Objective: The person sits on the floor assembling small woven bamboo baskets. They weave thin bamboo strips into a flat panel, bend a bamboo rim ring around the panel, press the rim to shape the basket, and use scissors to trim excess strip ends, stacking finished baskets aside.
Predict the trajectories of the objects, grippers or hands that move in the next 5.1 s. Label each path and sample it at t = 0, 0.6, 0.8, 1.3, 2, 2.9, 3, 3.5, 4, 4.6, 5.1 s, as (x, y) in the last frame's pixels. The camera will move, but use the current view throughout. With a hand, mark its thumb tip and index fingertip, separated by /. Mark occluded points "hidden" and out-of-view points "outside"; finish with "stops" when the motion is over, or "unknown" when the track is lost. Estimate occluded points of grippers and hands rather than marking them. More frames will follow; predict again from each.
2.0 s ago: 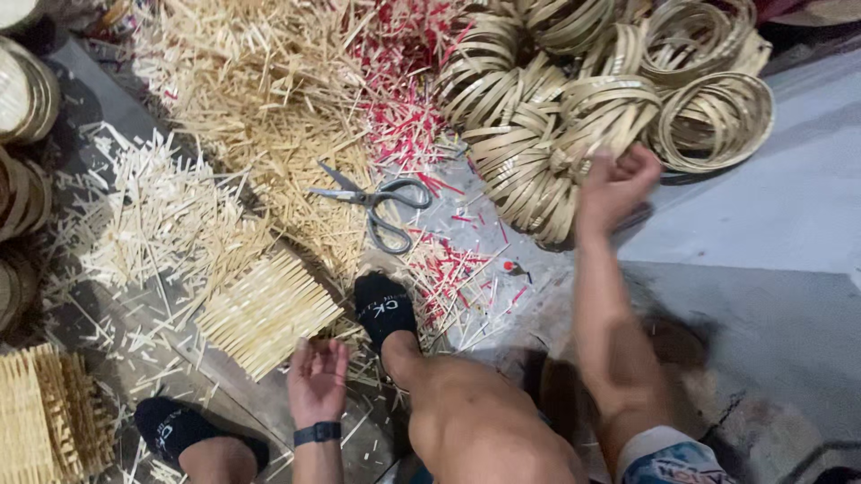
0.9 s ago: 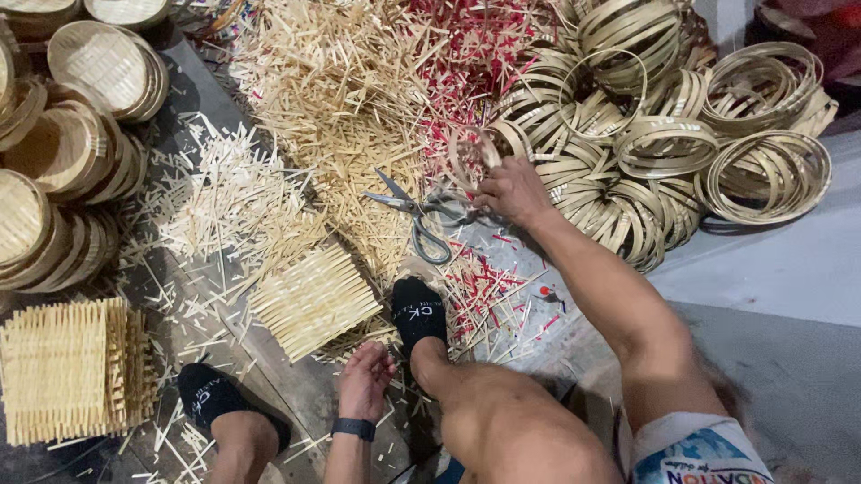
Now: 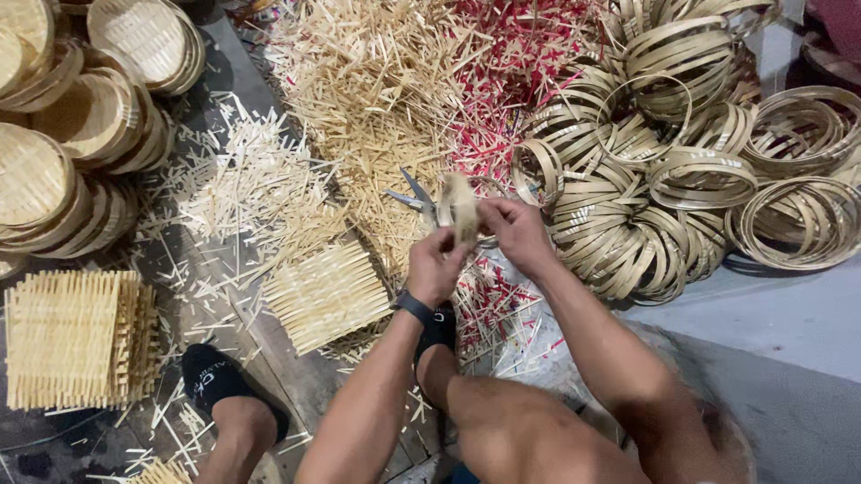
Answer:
thin bamboo rim ring: hidden hidden hidden (450, 211) (450, 245) (380, 348) (377, 340) (337, 308) (330, 294) (343, 281) (340, 280)
bunch of thin bamboo rings: (459, 208) (467, 205) (459, 203) (487, 207) (482, 203) (477, 194) stops
left hand: (470, 242)/(465, 227) (435, 216)/(437, 210) (435, 213)/(435, 207) (467, 235)/(464, 221) (454, 203)/(433, 212) (259, 259)/(321, 308) (278, 251)/(320, 297) (284, 263)/(288, 291) (258, 265)/(283, 268) (309, 291)/(300, 288) (304, 284)/(296, 286)
right hand: (476, 214)/(471, 213) (502, 217)/(495, 217) (493, 223)/(490, 223) (466, 251)/(464, 243) (521, 193)/(513, 187) (325, 319)/(308, 311) (319, 315)/(307, 289) (341, 239)/(357, 273) (362, 257)/(360, 246) (370, 258)/(374, 248) (369, 256)/(371, 248)

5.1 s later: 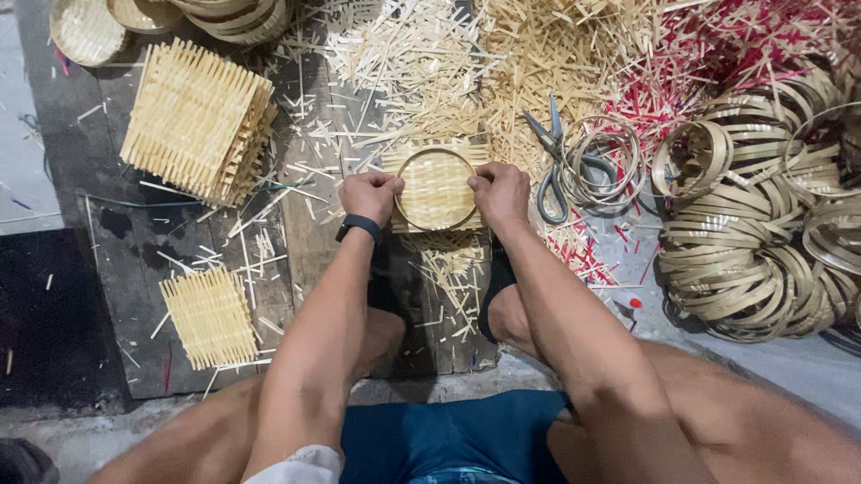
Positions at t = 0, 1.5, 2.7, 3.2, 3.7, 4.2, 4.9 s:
metal scissors: (561, 156) (561, 156) (561, 156) (566, 154) (540, 182) (521, 169) (520, 167)
bunch of thin bamboo rings: (601, 161) (601, 161) (601, 161) (638, 132) stops
left hand: (403, 175)/(394, 174) (447, 134)/(438, 141) (448, 235)/(450, 223) (469, 206)/(456, 163) (473, 204)/(432, 162) (462, 204)/(451, 161) (466, 203)/(460, 169)
right hand: (473, 178)/(478, 170) (438, 217)/(437, 238) (559, 197)/(556, 193) (554, 203)/(586, 164) (533, 206)/(557, 185) (525, 196)/(549, 176) (526, 187)/(547, 166)

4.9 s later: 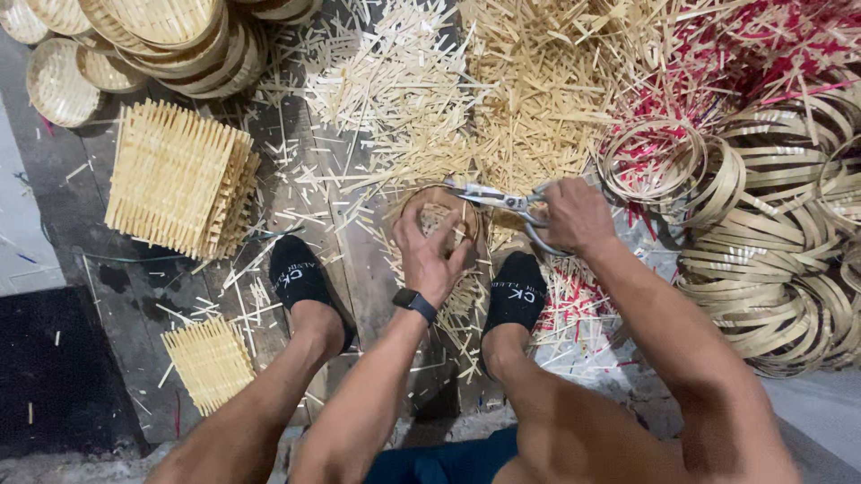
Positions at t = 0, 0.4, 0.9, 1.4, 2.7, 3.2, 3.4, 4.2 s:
metal scissors: (521, 203) (513, 201) (505, 204) (506, 205) (553, 170) stops
woven bamboo panel: hidden hidden hidden hidden (462, 256) (449, 241) (449, 241) (435, 221)
thin bamboo rim ring: (440, 223) (438, 225) (445, 230) (440, 227) (464, 244) (449, 237) (449, 237) (437, 220)
round wooden mold with block handle: (440, 225) (440, 226) (446, 230) (441, 229) (467, 250) (451, 234) (450, 238) (472, 234)
left hand: (464, 246)/(455, 213) (452, 258)/(463, 227) (453, 251)/(443, 209) (436, 253)/(439, 207) (447, 214)/(440, 213) (425, 242)/(437, 240) (426, 246)/(434, 243) (409, 198)/(413, 220)
right hand: (530, 218)/(552, 195) (526, 217)/(547, 195) (518, 222)/(542, 197) (521, 221)/(545, 203) (483, 222)/(485, 221) (483, 242)/(485, 246) (480, 239)/(486, 242) (492, 228)/(472, 226)

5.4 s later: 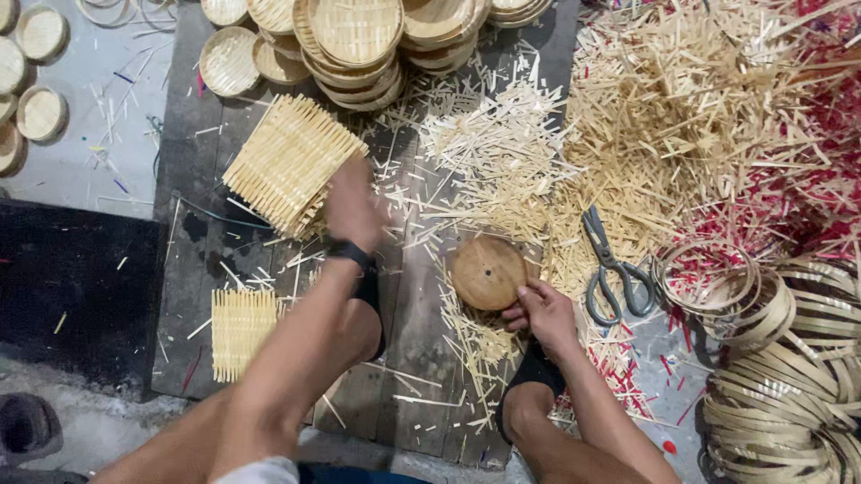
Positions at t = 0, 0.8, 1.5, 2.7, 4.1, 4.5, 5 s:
woven bamboo panel: (292, 161) (486, 238) (482, 281) (501, 286) stops
thin bamboo rim ring: hidden hidden hidden (720, 265) (604, 368) (605, 411) (535, 267)
bunch of thin bamboo rings: (705, 277) (705, 277) (705, 277) (729, 294) (707, 283) stops
round wooden mold with block handle: (487, 272) (491, 300) hidden hidden hidden hidden hidden
left hand: (392, 191)/(369, 162) (453, 279)/(466, 266) (450, 279)/(438, 272) (464, 263)/(457, 244) (605, 340)/(599, 323) (578, 258)/(577, 333) (465, 223)/(492, 237)
right hand: (520, 288)/(518, 280) (579, 274)/(547, 272) (517, 282)/(532, 276) (698, 281)/(723, 264) (625, 358)/(635, 344) (586, 357)/(588, 338) (593, 245)/(569, 244)

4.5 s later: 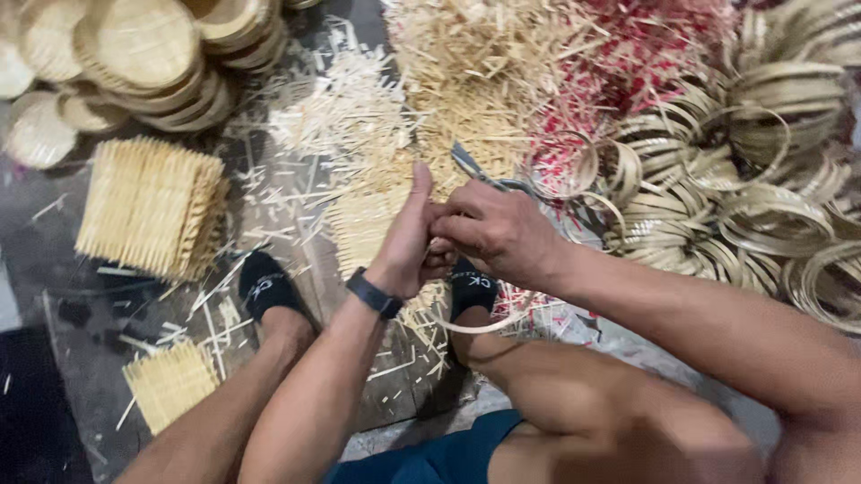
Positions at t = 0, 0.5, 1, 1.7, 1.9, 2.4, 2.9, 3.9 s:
woven bamboo panel: (374, 235) (374, 235) (374, 235) (374, 235) (374, 235) (374, 235) (374, 235) (388, 221)
thin bamboo rim ring: (482, 280) (388, 191) (398, 243) (388, 230) (386, 229) (388, 229) (390, 231) (394, 232)
left hand: (413, 166)/(440, 229) (313, 178)/(344, 182) (359, 192)/(352, 215) (354, 229)/(346, 222) (354, 231)/(347, 224) (356, 228)/(346, 224) (357, 225)/(348, 221) (387, 185)/(381, 192)
right hand: (448, 242)/(439, 224) (415, 147)/(407, 159) (408, 187)/(435, 211) (419, 212)/(423, 208) (420, 214)/(424, 209) (420, 210)/(426, 206) (422, 211)/(425, 206) (398, 260)/(399, 280)

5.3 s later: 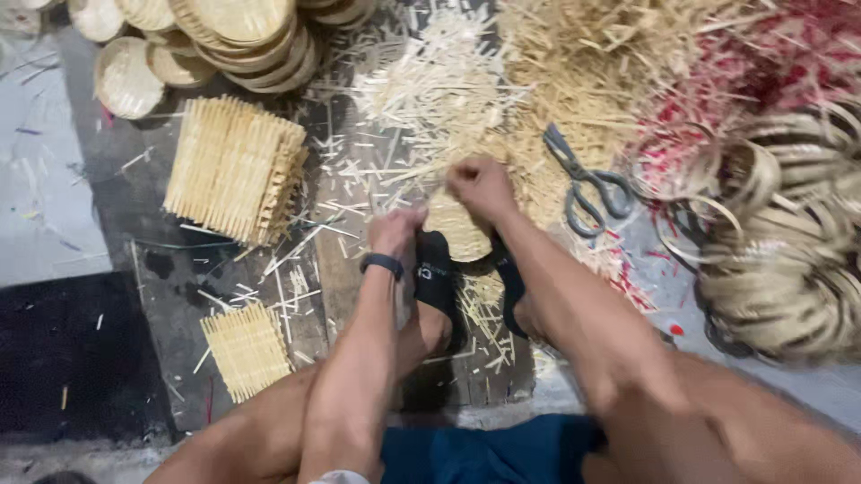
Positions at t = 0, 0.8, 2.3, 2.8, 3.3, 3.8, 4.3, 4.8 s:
metal scissors: (580, 175) (571, 178) (539, 210) (545, 207) (543, 200) (539, 202) (543, 192) (535, 209)
thin bamboo rim ring: (457, 225) (459, 228) (482, 215) stops
round wooden mold with block handle: hidden (459, 229) (484, 218) stops
left hand: (428, 199)/(422, 202) (471, 250)/(440, 215) (496, 235)/(473, 194) (481, 247)/(485, 204) (493, 244)/(465, 202) (470, 252)/(484, 213) (482, 242)/(468, 194) (485, 241)/(465, 205)
right hand: (440, 175)/(445, 176) (582, 216)/(596, 190) (552, 232)/(576, 218) (568, 217)/(577, 205) (555, 205)/(575, 191) (552, 217)/(577, 193) (550, 214)/(580, 185) (548, 233)/(572, 209)

